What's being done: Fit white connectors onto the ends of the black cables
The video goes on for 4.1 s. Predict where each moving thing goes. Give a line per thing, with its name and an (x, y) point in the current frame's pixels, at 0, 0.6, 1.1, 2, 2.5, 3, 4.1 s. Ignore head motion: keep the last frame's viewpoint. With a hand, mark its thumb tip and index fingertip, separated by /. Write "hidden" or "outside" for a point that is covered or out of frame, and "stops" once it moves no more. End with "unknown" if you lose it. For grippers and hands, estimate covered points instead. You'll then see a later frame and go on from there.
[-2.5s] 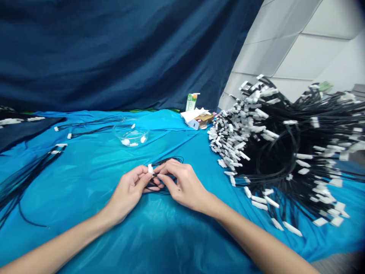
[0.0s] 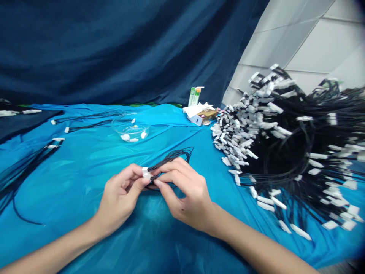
black cable bundle with white connectors: (168, 158) (170, 157) (170, 156) (166, 154) (174, 131) (248, 129) hidden
left hand: (151, 179)/(144, 181) (155, 177)/(148, 180) (154, 176)/(148, 182) (139, 152)/(139, 148) (133, 148)/(132, 144) (148, 180)/(160, 172) (57, 157)/(52, 157)
right hand: (162, 183)/(156, 189) (161, 182)/(157, 187) (161, 181)/(157, 186) (196, 135)/(201, 138) (273, 110)/(262, 91) (359, 63)/(342, 59) outside/(350, 121)

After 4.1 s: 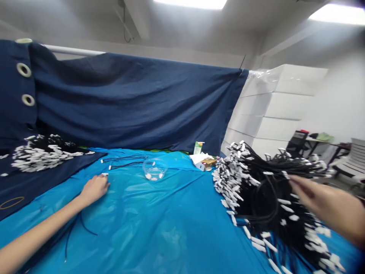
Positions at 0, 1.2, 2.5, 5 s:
black cable bundle with white connector: (71, 217) (101, 186) (181, 223) hidden
left hand: (108, 185)/(103, 186) (110, 158)/(117, 159) (184, 197)/(185, 198) unknown
right hand: (293, 187)/(287, 178) (170, 215)/(165, 216) (177, 189)/(178, 196) (181, 192)/(176, 196)

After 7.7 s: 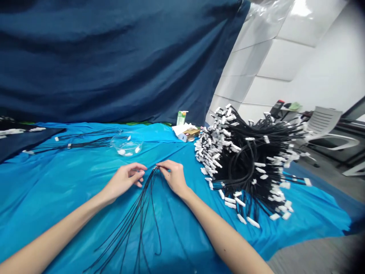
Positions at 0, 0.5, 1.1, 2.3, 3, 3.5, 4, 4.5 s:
black cable bundle with white connector: (139, 209) (142, 160) (149, 184) (139, 213) (137, 210) (126, 210) stops
left hand: (147, 175)/(146, 170) (153, 178)/(150, 175) (148, 174)/(147, 173) (143, 167)/(145, 161) (130, 169)/(130, 169) (127, 171)/(130, 175) (128, 171)/(131, 176) (130, 169)/(132, 176)
right hand: (159, 167)/(154, 166) (153, 170)/(153, 175) (152, 173)/(149, 170) (147, 176)/(144, 178) (142, 216)/(130, 215) (123, 141)/(123, 140) unknown

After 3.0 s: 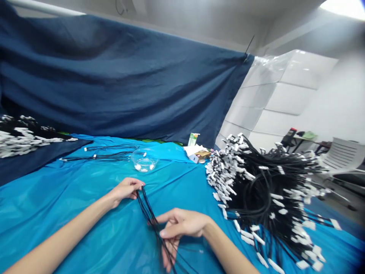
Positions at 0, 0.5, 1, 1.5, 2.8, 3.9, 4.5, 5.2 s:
black cable bundle with white connector: (155, 227) (145, 226) (145, 226) (145, 224) (150, 237) (150, 234) (151, 239) (152, 237)
left hand: (148, 184)/(146, 185) (147, 185)/(146, 190) (148, 186)/(147, 191) (149, 184)/(148, 191) (154, 189)/(149, 195) (154, 187)/(150, 195) (153, 187)/(149, 191) (153, 189)/(150, 194)
right hand: (163, 234)/(148, 231) (144, 157)/(145, 156) unknown

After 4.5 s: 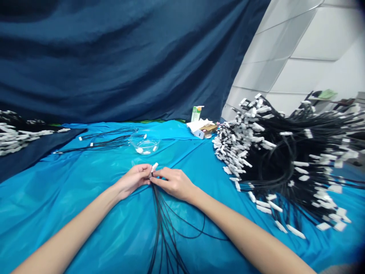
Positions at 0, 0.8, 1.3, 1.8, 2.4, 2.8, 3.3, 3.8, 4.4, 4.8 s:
black cable bundle with white connector: (161, 219) (163, 218) (162, 217) (166, 216) (167, 214) (167, 215) (168, 215) (167, 215) stops
right hand: (159, 182)/(152, 181) (161, 167)/(158, 164) (165, 160)/(163, 159) (191, 143)/(186, 142) (167, 166)/(166, 167) (166, 168)/(166, 169) (166, 170)/(165, 170) (165, 171)/(165, 171) (165, 171)/(165, 172) (163, 173)/(162, 174)

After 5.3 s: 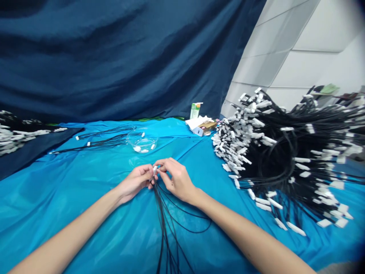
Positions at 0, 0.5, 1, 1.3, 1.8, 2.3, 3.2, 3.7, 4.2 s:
small white connector: (155, 168) (150, 163) (149, 163) (149, 164) (150, 164) stops
left hand: (155, 172)/(155, 175) (151, 166)/(151, 169) (150, 166)/(150, 170) (151, 166)/(150, 169) (151, 166)/(151, 168) (153, 166)/(152, 170) stops
right hand: (161, 173)/(160, 174) (157, 183)/(150, 178) (158, 184)/(152, 182) (156, 183)/(152, 180) (155, 182)/(151, 178) (181, 146)/(177, 147) (162, 166)/(162, 169) stops

